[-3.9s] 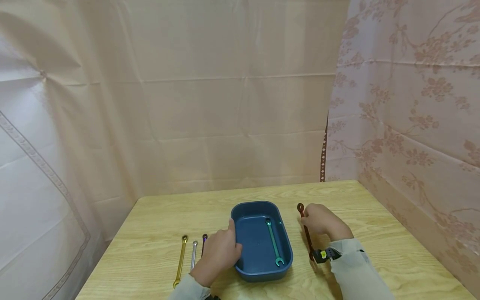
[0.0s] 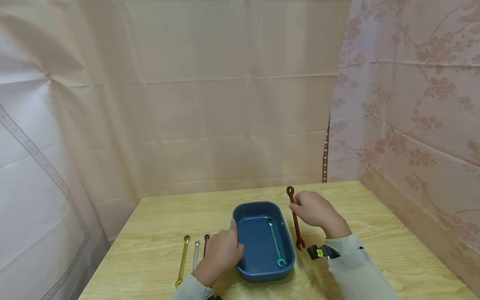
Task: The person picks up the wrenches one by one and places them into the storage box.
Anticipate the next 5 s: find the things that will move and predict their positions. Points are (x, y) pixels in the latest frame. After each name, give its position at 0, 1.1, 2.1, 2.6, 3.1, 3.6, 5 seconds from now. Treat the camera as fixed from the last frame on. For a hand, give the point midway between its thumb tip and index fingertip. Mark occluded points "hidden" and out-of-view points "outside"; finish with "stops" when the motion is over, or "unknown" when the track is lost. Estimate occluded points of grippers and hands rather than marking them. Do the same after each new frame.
red wrench: (295, 219) (284, 220) (275, 224) (272, 227) (270, 230) (268, 235) (267, 242)
right hand: (295, 208) (282, 209) (273, 213) (269, 216) (267, 218) (265, 222) (260, 226)

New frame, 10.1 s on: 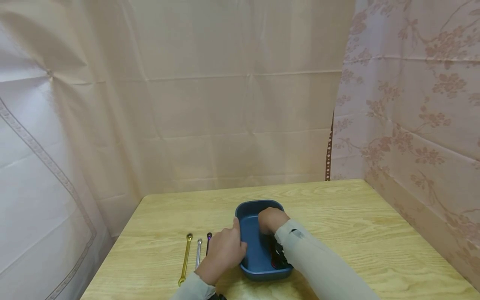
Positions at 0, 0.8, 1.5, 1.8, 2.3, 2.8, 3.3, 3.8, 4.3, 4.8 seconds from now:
right hand: (267, 228) (266, 226) (266, 225) (266, 226) (266, 224) (275, 221) (284, 224) (287, 230) stops

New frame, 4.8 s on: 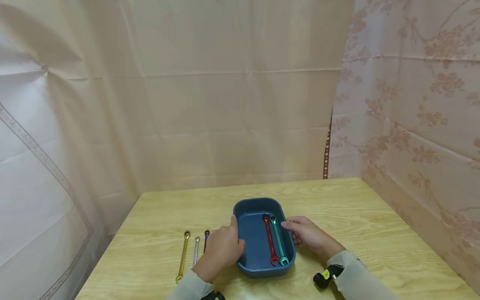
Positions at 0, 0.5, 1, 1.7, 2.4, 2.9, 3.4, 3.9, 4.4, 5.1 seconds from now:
left hand: (239, 226) (239, 225) (239, 226) (236, 222) (224, 222) (213, 225) (206, 233) (205, 238) (204, 241) (204, 244)

